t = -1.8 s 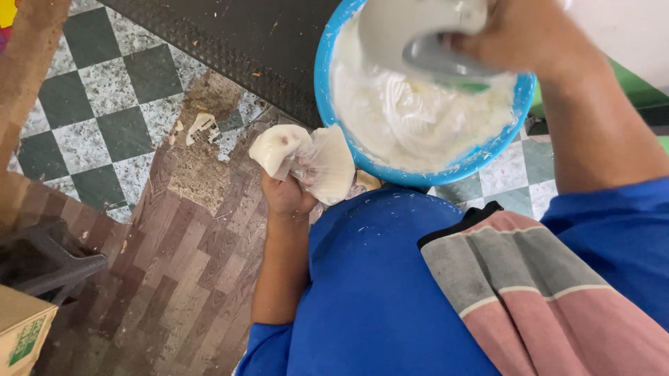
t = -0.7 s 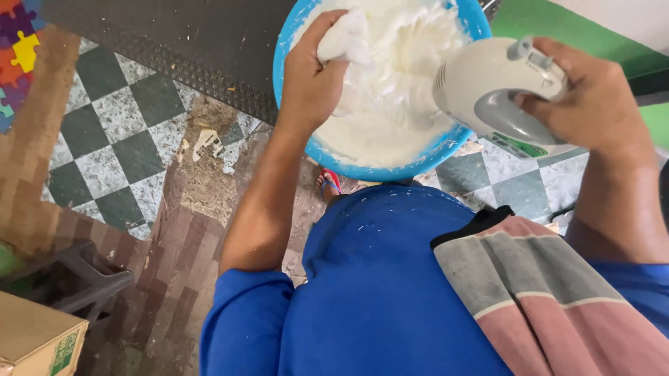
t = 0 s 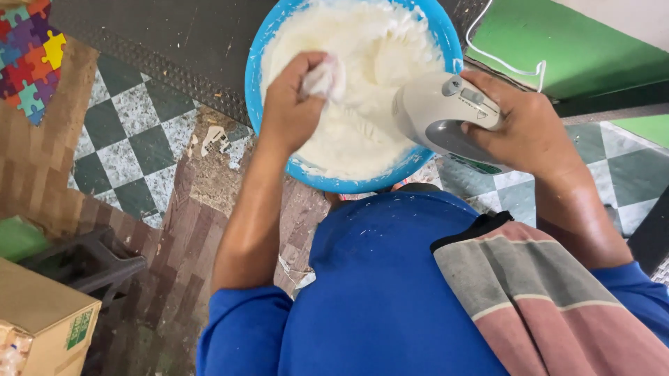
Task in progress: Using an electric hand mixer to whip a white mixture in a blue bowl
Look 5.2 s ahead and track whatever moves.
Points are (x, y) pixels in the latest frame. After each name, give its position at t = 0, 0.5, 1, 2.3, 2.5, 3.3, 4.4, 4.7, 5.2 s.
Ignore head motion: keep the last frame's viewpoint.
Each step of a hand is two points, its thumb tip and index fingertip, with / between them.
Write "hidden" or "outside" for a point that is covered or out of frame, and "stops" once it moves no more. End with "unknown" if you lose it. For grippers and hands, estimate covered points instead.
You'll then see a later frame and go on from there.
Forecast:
white and grey electric hand mixer: (452, 118) (390, 57) (390, 37) (326, 41) (352, 117) (406, 35) (429, 84) (434, 95) (451, 89)
clear plastic bag of white ingredient: (324, 79) (286, 86) (244, 112) (240, 110) (229, 119) (285, 122) (236, 108) (274, 95) (307, 67)
left hand: (317, 98)/(333, 62) (286, 91)/(286, 61) (228, 91)/(254, 90) (226, 95)/(236, 85) (213, 108)/(224, 100) (277, 108)/(284, 99) (237, 116)/(240, 90) (268, 97)/(283, 78) (293, 49)/(300, 21)
right hand: (468, 128)/(463, 74) (413, 63)/(392, 14) (399, 18)/outside (324, 31)/(356, 17) (370, 108)/(349, 61) (408, 25)/outside unknown

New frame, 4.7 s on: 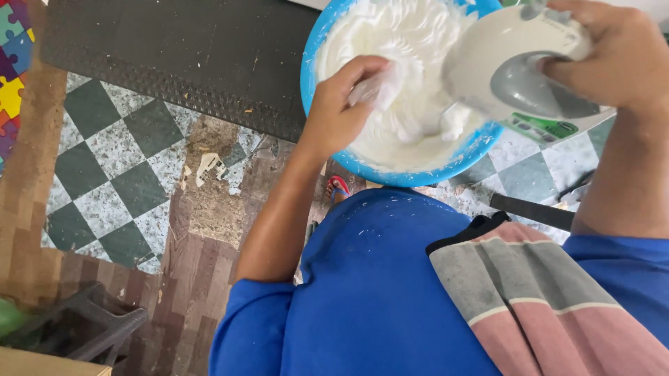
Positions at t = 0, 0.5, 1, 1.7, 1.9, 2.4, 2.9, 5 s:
white and grey electric hand mixer: (521, 71) (543, 61) (517, 12) (479, 71) (514, 31) (513, 43) (513, 24) (455, 47)
clear plastic bag of white ingredient: (376, 88) (391, 59) (396, 90) (391, 73) (384, 47) (374, 43) (412, 37) (359, 54)
left hand: (368, 91)/(388, 69) (377, 43)/(387, 13) (371, 52)/(388, 65) (380, 47)/(390, 54) (371, 47)/(377, 24) (385, 62)/(386, 35) (408, 20)/(397, 45) (388, 16)/(362, 25)
right hand: (543, 63)/(539, 16) (559, 63)/(555, 8) (542, 15)/outside (508, 57)/(479, 9) (539, 21)/outside (535, 41)/outside (538, 14)/outside (478, 22)/(487, 22)

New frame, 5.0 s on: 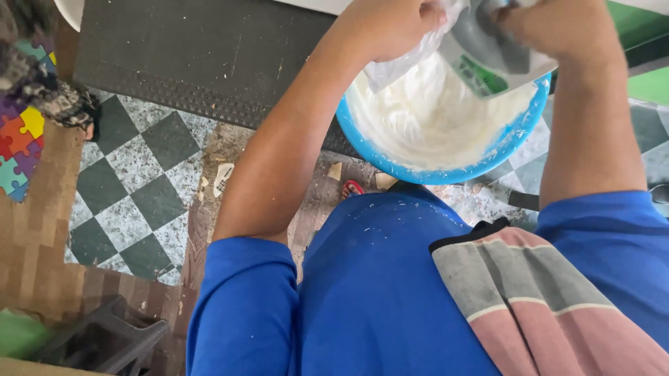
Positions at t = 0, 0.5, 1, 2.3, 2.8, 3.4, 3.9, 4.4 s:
white and grey electric hand mixer: (491, 44) hidden hidden (492, 60) (514, 47) (499, 23) (473, 22) (477, 71)
clear plastic bag of white ingredient: (408, 54) (415, 53) (437, 68) (414, 50) (423, 12) (396, 50) (397, 72) (349, 88)
left hand: (437, 15)/(412, 25) outside/(430, 8) (443, 21)/(424, 34) (413, 31)/(403, 1) (399, 6)/outside (374, 27)/(391, 41) (392, 56)/(400, 48) (340, 69)/(350, 58)

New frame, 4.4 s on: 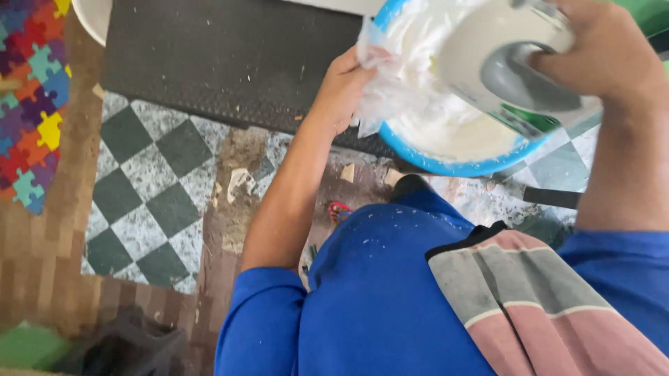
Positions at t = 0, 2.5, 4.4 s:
white and grey electric hand mixer: (512, 65) (556, 38) (515, 29)
left hand: (376, 67)/(387, 56) (376, 203)/(392, 255) unknown
right hand: (539, 52)/(538, 12) (578, 31)/outside (534, 22)/outside

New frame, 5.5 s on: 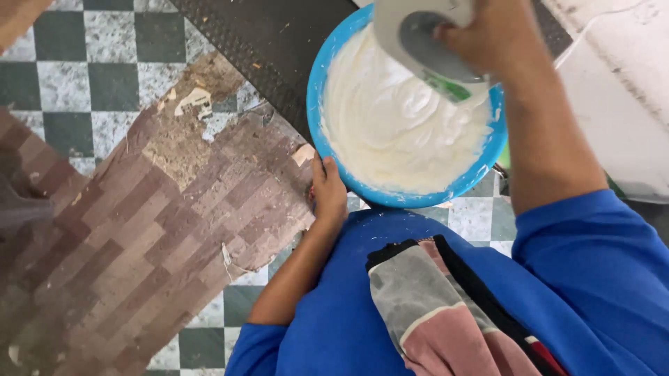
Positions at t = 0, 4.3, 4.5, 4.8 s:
white and grey electric hand mixer: (429, 42) hidden (314, 62) (320, 153)
left hand: (326, 158)/(321, 145) (324, 163)/(310, 149) (321, 157)/(306, 143) (298, 144)/(293, 133)

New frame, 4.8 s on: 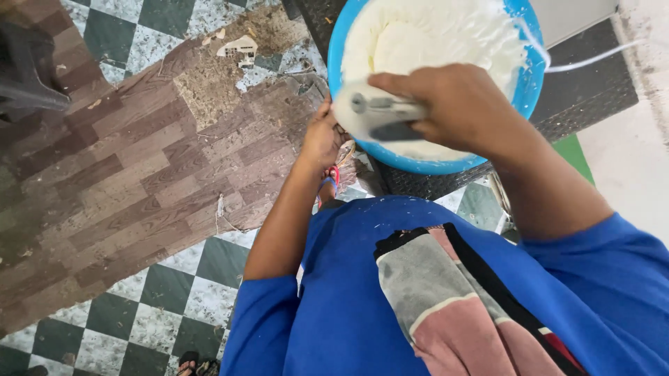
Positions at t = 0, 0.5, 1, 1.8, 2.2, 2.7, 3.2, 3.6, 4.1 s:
white and grey electric hand mixer: (378, 113) (439, 101) (501, 90) (502, 32) (481, 31) (442, 62) (486, 89) (484, 80) (493, 46)
left hand: (341, 111)/(339, 98) (344, 115)/(335, 101) (335, 80)/(333, 69) (516, 66)/(510, 69) (486, 72)/(478, 87) (466, 86)/(453, 102) (491, 120)/(464, 129) (501, 111)/(469, 119) (502, 74)/(497, 87)

